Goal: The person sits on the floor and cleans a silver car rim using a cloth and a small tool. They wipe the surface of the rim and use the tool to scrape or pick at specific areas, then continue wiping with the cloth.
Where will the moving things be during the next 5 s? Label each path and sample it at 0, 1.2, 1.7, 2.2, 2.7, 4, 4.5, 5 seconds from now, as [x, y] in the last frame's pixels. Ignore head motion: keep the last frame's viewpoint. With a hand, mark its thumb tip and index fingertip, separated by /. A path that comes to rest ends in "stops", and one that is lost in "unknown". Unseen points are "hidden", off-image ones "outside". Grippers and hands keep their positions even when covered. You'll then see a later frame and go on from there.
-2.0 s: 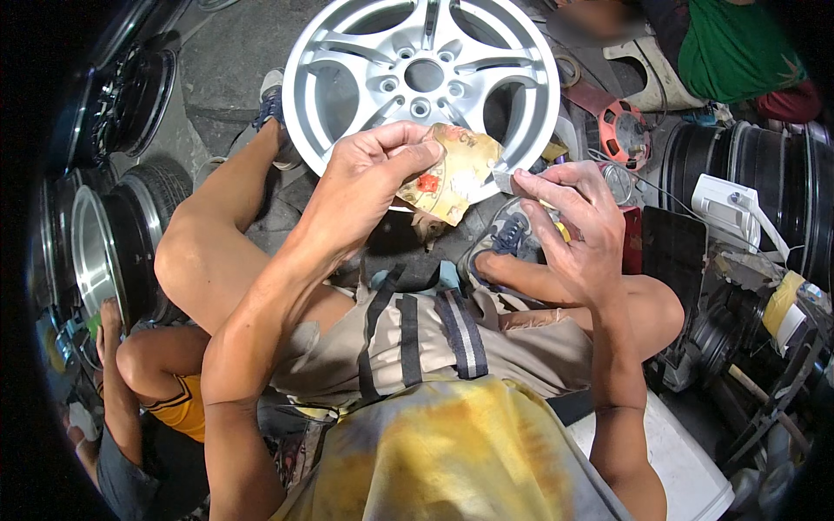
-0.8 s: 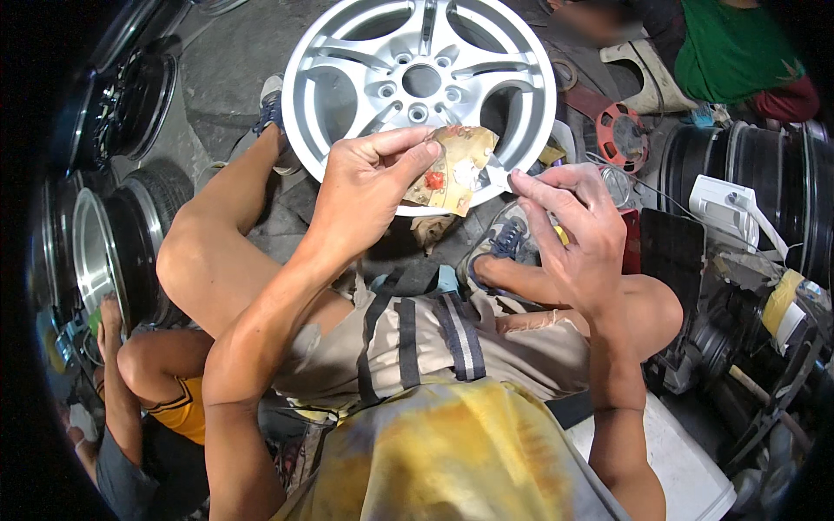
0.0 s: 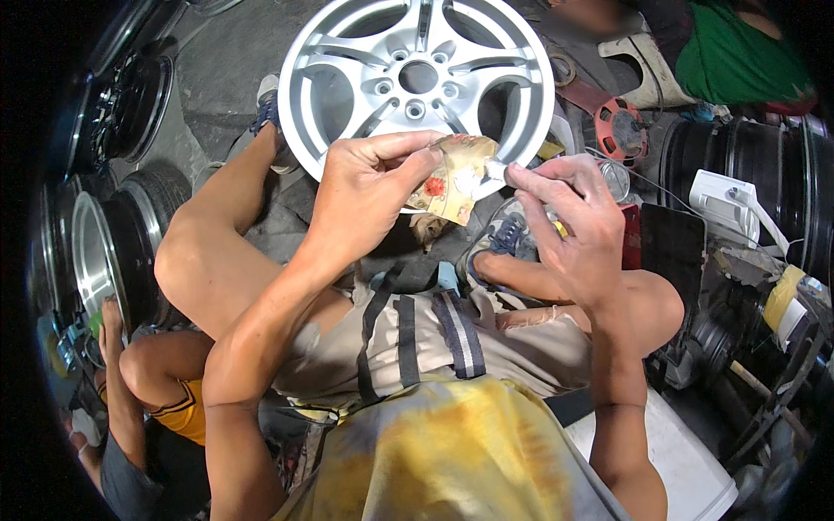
small putty knife: [516, 180] [533, 190] [528, 186] [527, 182] [531, 182] [526, 182] [528, 183] [536, 189]

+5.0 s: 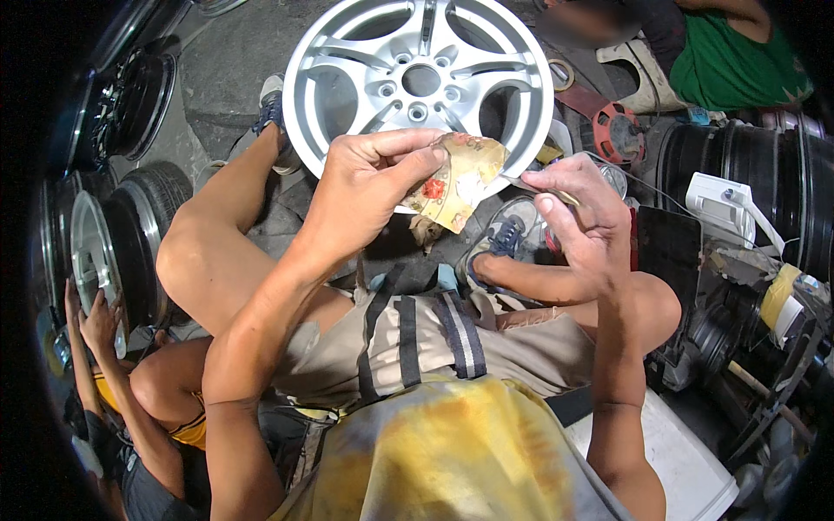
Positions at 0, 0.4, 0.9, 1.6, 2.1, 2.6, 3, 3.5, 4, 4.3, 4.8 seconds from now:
cardboard scrap with putty: [457, 180] [446, 171] [448, 173] [386, 99] [382, 120] [388, 125] [390, 127] [392, 129] [397, 130] stops
small putty knife: [537, 189] [525, 184] [524, 190] [522, 223] [497, 224] [493, 227] [490, 224] [490, 224] [495, 221] stops
left hand: [444, 157]/[454, 144] [429, 149]/[439, 142] [433, 150]/[438, 140] [358, 84]/[366, 65] [354, 101]/[360, 78] [363, 107]/[368, 84] [366, 109]/[372, 87] [368, 106]/[374, 85] [374, 109]/[380, 88] unknown
right hand: [533, 212]/[526, 182] [535, 206]/[529, 172] [533, 212]/[523, 179] [511, 227]/[511, 210] [497, 225]/[496, 210] [492, 228]/[493, 215] [491, 226]/[490, 214] [489, 224]/[489, 212] [492, 223]/[492, 211] stops

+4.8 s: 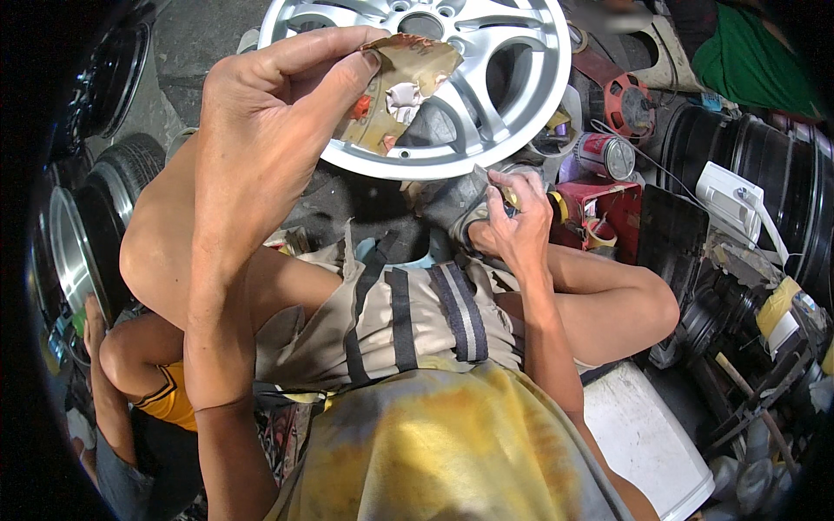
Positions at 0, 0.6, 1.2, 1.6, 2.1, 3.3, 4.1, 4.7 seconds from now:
cardboard scrap with putty: [396, 92] [394, 95] [468, 183] [538, 204] [617, 157] stops
small putty knife: [499, 190] [499, 189] [577, 182] [605, 197] [648, 170] [641, 256] hidden hidden
left hand: [368, 65]/[381, 39] [370, 67]/[381, 41] [461, 154]/[472, 160] [503, 175]/[507, 177] [398, 218]/[381, 206] [315, 277]/[327, 264] [332, 274]/[346, 258] [334, 275]/[350, 264]
right hand: [498, 190]/[499, 175] [499, 189]/[498, 175] [547, 183]/[542, 174] [591, 189]/[585, 180] [635, 167]/[631, 171] [628, 250]/[627, 249] [576, 273]/[581, 270] [580, 270]/[586, 262]

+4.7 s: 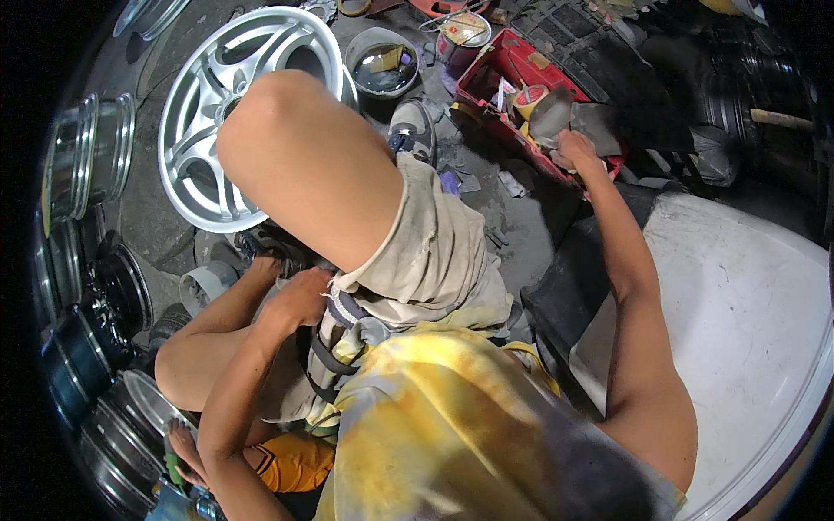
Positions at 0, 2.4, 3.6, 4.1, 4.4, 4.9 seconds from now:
small putty knife: hidden hidden hidden [497, 114] [457, 122] [420, 144]
small beige rag: hidden hidden [386, 232] [362, 211] [376, 185] [374, 179]
dark gray sandpaper sheet: [560, 120] [575, 158] hidden hidden hidden hidden
left hand: [318, 304]/[327, 289] outside [382, 252]/[375, 241] [350, 198]/[362, 199] [362, 184]/[367, 200] [362, 186]/[372, 177]

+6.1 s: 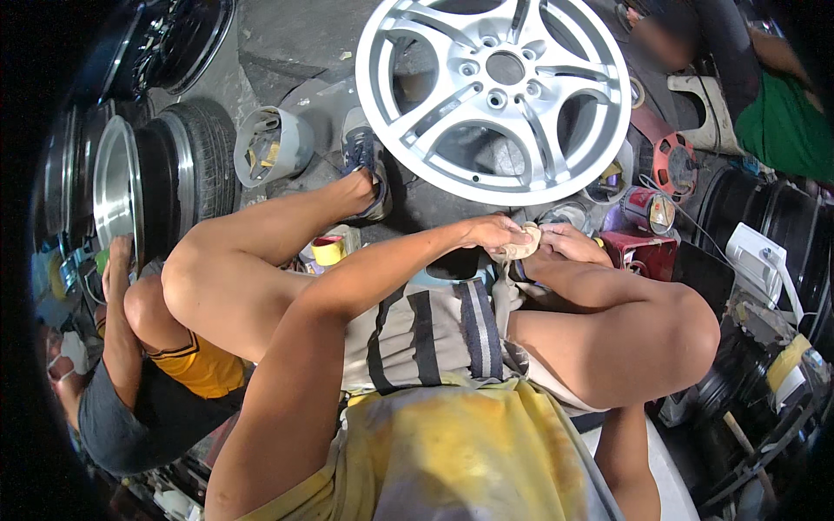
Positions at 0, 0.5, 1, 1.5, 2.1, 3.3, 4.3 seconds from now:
small beige rag: [517, 244] [457, 233] [462, 223] [462, 223] [462, 223] hidden hidden
left hand: [534, 240]/[526, 253] [440, 231]/[433, 231] [400, 249]/[402, 238] [437, 270]/[459, 198] [434, 216]/[449, 157] [425, 179]/[420, 157] [431, 167]/[424, 148]
right hand: [540, 239]/[541, 251] [540, 219]/[538, 229] [540, 227]/[539, 221] [564, 253]/[564, 245] [575, 272]/[575, 264] [630, 286]/[636, 281] [604, 244]/[611, 244]

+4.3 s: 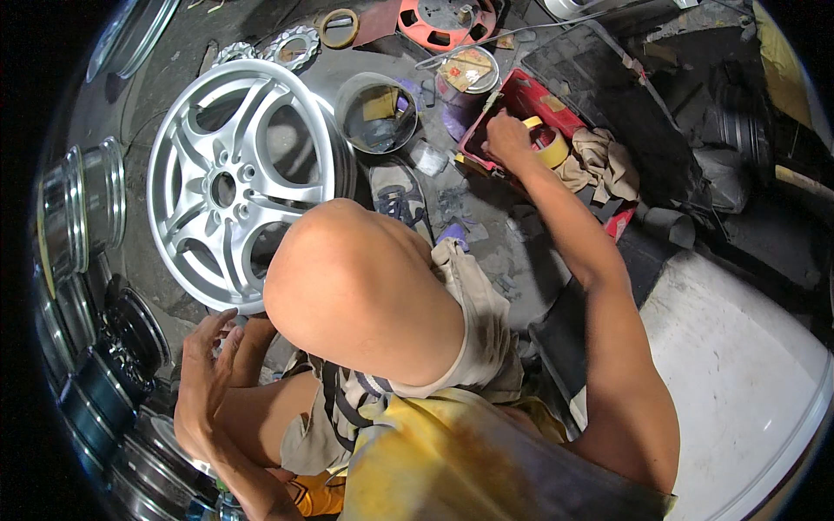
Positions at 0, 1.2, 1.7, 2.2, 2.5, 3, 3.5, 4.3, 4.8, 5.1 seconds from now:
large beige cloth: [599, 165] [599, 165] [599, 165] [599, 165] [599, 167] [529, 101] [526, 110] stops
dark gray sandpaper sheet: hidden hidden hidden [580, 206] [575, 206] [499, 127] [498, 141] stops
yellow-brown sanding pad: hidden [539, 152] [546, 143] [510, 124] [510, 124] hidden hidden hidden hidden hidden
purple sandpaper piece: hidden hidden hidden hidden hidden hidden hidden hidden [584, 193] [596, 212]
left hand: [234, 330]/[231, 315] [233, 339]/[229, 319] [232, 338]/[227, 319] [233, 338]/[228, 318] [235, 329]/[232, 308] [237, 324]/[232, 304] [236, 328]/[232, 307] [234, 324]/[232, 302] [233, 320]/[233, 300] [237, 314]/[233, 296]
right hand: [487, 139]/[496, 131] [548, 147]/[549, 140] [564, 142]/[552, 125] [607, 169]/[637, 161] [578, 193]/[618, 190] [481, 127]/[520, 124] [601, 183]/[606, 182] [581, 177]/[592, 166] [589, 201]/[595, 192] [605, 211]/[605, 214]

